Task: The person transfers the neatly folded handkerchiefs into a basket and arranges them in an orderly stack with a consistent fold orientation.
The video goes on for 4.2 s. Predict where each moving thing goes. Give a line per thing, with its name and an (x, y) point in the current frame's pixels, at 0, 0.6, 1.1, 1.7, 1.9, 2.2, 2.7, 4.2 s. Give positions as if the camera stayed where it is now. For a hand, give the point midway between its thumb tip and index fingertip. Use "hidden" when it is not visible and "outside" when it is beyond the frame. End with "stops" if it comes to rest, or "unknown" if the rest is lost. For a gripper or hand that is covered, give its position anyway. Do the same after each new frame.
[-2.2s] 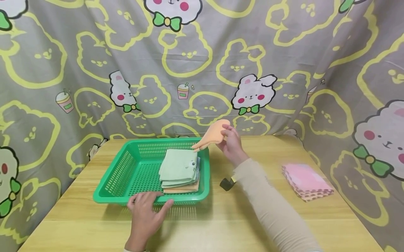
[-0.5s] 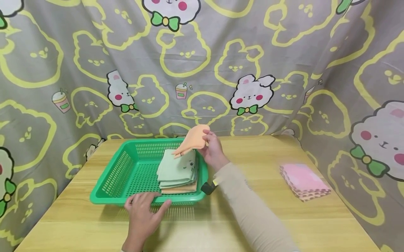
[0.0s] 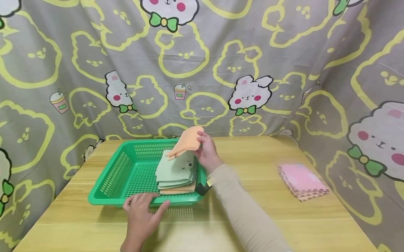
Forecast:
folded orange handkerchief: (188, 141) (182, 143) (175, 150) (171, 156) (170, 160) (172, 162) stops
right hand: (196, 136) (189, 137) (181, 143) (176, 152) (177, 152) (180, 152) (185, 152) (187, 147)

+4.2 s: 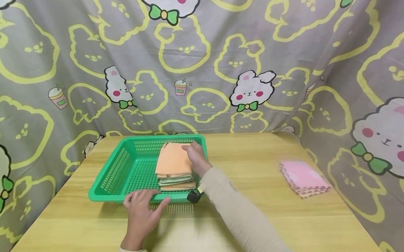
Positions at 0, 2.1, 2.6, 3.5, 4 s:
pink handkerchief with checkered edge: (304, 177) (285, 167) (280, 165) (266, 163) (256, 161)
right hand: (188, 143) (281, 150) (297, 151) (287, 151) (275, 156)

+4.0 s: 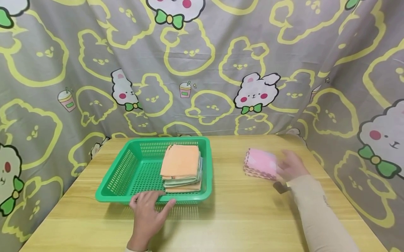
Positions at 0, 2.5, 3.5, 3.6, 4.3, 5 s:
pink handkerchief with checkered edge: (261, 163) (244, 155) (244, 147) (243, 146) (241, 140) (237, 137)
right hand: (280, 158) (249, 151) (251, 143) (250, 142) (247, 138) (243, 133)

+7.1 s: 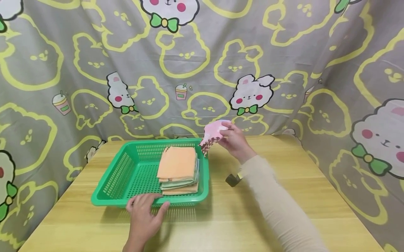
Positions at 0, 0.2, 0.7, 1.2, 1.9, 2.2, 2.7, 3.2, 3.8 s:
pink handkerchief with checkered edge: (213, 132) (210, 133) (203, 136) (197, 139) (190, 142) (186, 142) (179, 145) (176, 158) (178, 158)
right hand: (221, 128) (218, 128) (211, 131) (205, 134) (198, 136) (193, 138) (186, 141) (184, 153) (183, 152)

